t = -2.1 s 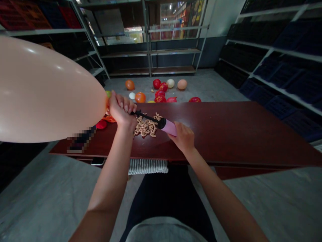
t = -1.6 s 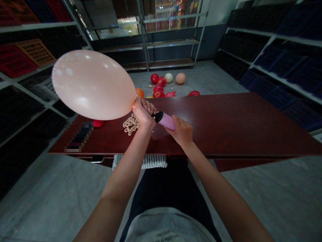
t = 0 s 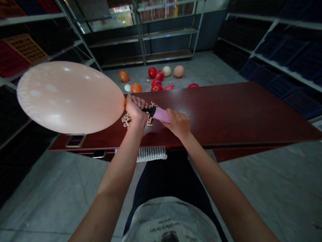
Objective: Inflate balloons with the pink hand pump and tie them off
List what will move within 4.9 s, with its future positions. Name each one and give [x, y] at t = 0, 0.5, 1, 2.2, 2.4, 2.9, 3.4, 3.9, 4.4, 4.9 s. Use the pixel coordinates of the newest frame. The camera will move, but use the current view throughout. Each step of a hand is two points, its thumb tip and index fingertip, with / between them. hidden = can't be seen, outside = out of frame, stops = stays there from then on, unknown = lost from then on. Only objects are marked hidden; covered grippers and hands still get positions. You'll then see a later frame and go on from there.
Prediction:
pale pink balloon: [70, 97] [31, 108] [60, 69] [19, 80] [12, 67] [98, 74] [59, 119] outside [57, 122] [23, 131]
pink hand pump: [158, 114] [153, 117] [163, 110] [155, 115] [159, 112] [164, 111] [154, 121] [159, 115] [138, 112] [156, 113]
left hand: [130, 92]/[133, 104] [99, 95]/[100, 105] [119, 75]/[126, 91] [87, 79]/[95, 96] [98, 72]/[109, 91] [142, 87]/[145, 98] [112, 107]/[111, 117] [87, 109]/[90, 122] [102, 101]/[101, 113] [87, 99]/[89, 112]
right hand: [163, 120]/[167, 111] [162, 122]/[165, 113] [165, 118]/[171, 109] [161, 122]/[165, 113] [163, 119]/[169, 111] [167, 116]/[172, 109] [167, 123]/[166, 116] [176, 115]/[174, 102] [153, 112]/[150, 105] [175, 115]/[173, 104]

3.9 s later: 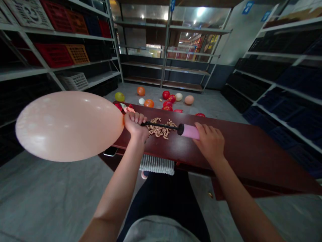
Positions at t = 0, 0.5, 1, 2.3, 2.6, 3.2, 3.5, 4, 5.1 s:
pale pink balloon: [69, 126] [111, 114] [88, 114] [93, 108] [94, 105] [116, 107] [116, 107] [109, 91] [109, 90]
pink hand pump: [184, 130] [169, 123] [183, 128] [175, 128] [184, 131] [177, 130] [176, 127] [187, 130] [179, 129]
left hand: [132, 111]/[132, 121] [144, 108]/[142, 116] [133, 103]/[132, 113] [142, 106]/[141, 115] [137, 105]/[136, 113] [153, 110]/[154, 119] [157, 107]/[156, 114] [151, 99]/[148, 105] [151, 103]/[148, 106]
right hand: [195, 134]/[195, 124] [183, 126]/[180, 121] [196, 134]/[196, 125] [187, 136]/[187, 125] [196, 139]/[198, 129] [184, 137]/[185, 129] [182, 134]/[184, 127] [195, 138]/[198, 130] [185, 137]/[188, 129]

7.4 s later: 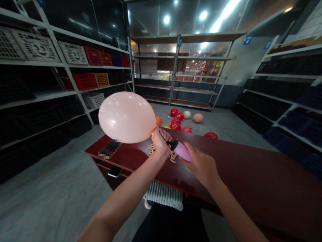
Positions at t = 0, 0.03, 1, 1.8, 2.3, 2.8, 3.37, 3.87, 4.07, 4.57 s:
pale pink balloon: [127, 118] [126, 118] [130, 103] [161, 96] [201, 95] [194, 111] [197, 104] [192, 110] [195, 106] [192, 109]
pink hand pump: [180, 149] [180, 149] [188, 160] [191, 153] stops
left hand: [161, 126]/[161, 136] [161, 126]/[161, 136] [159, 108]/[163, 118] [176, 115]/[174, 122] [184, 126]/[184, 121] [193, 131]/[189, 132] [195, 123]/[190, 127] [192, 116]/[189, 117] [190, 115]/[185, 116] [178, 145]/[178, 143]
right hand: [183, 156]/[184, 144] [183, 155]/[182, 143] [183, 167]/[178, 157] [183, 149]/[180, 142] [187, 130]/[179, 121] unknown

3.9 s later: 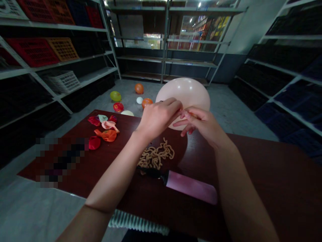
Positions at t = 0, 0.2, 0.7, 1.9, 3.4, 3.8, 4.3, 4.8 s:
pale pink balloon: [184, 99] [190, 92] [185, 96] [179, 92] [177, 94] [179, 92] [172, 101] [203, 99]
short beige string: hidden hidden hidden hidden [191, 110] [191, 112] [180, 113] [185, 110]
left hand: [183, 112]/[179, 111] [181, 109]/[173, 109] [165, 146]/[165, 143] [185, 108]/[181, 108] [185, 116]/[194, 114] [183, 111]/[187, 109] [183, 102]/[183, 101] [187, 98]/[187, 102]
right hand: [181, 113]/[179, 117] [193, 106]/[189, 111] [217, 102]/[212, 108] [176, 112]/[172, 117] [197, 105]/[182, 99] [196, 104]/[196, 111] [178, 115]/[173, 125] [169, 119]/[171, 119]

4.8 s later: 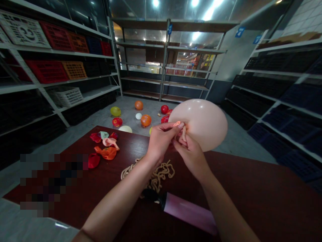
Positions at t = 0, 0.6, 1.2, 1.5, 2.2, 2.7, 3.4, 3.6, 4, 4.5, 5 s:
pale pink balloon: [198, 125] [170, 119] [186, 128] [193, 122] [190, 119] [196, 122] [192, 118] [192, 114] [190, 113] [185, 110] [186, 105]
short beige string: [184, 133] [202, 133] [199, 139] [196, 140] [194, 138] [191, 129] [193, 132] [186, 132] [189, 134] [191, 132] [195, 128]
left hand: [185, 124]/[185, 126] [198, 151]/[205, 153] [184, 123]/[186, 130] [186, 126]/[186, 133] [194, 141]/[191, 142] [190, 131]/[187, 132] [195, 133]/[192, 133] [188, 127]/[179, 119] [189, 131]/[188, 127] [189, 134]/[191, 130] [190, 134]/[194, 125]
right hand: [170, 141]/[171, 140] [204, 133]/[210, 137] [208, 144]/[201, 132] [202, 143]/[195, 133] [200, 133]/[192, 128] [193, 134]/[192, 137] [185, 140]/[184, 138] [185, 138]/[182, 137] [188, 134]/[187, 133] [190, 134]/[188, 132] [192, 134]/[188, 132]

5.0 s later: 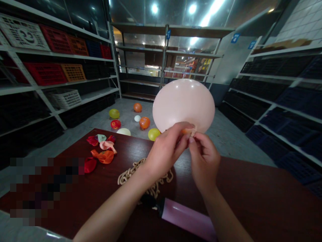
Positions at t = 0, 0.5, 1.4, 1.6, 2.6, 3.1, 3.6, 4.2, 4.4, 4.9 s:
pale pink balloon: [184, 109] [175, 113] [183, 122] [179, 129] [182, 120] [195, 115] [200, 114] [188, 118] [187, 117] [173, 105]
short beige string: [193, 132] [188, 130] [183, 137] [182, 133] [183, 136] [173, 135] [183, 136] [167, 133] [170, 133] [179, 137]
left hand: [188, 138]/[192, 129] [188, 139]/[194, 133] [180, 135]/[180, 138] [181, 134]/[181, 127] [183, 132]/[180, 133] [169, 120]/[166, 127] [184, 129]/[179, 126] [164, 119]/[158, 119] [166, 120]/[158, 121] [173, 132]/[168, 130]
right hand: [190, 138]/[186, 135] [190, 135]/[186, 133] [187, 140]/[183, 137] [186, 138]/[185, 137] [183, 141]/[182, 142] [181, 144]/[179, 150] [187, 139]/[187, 142] [176, 144]/[175, 146] [178, 143]/[176, 146] [187, 147]/[183, 140]

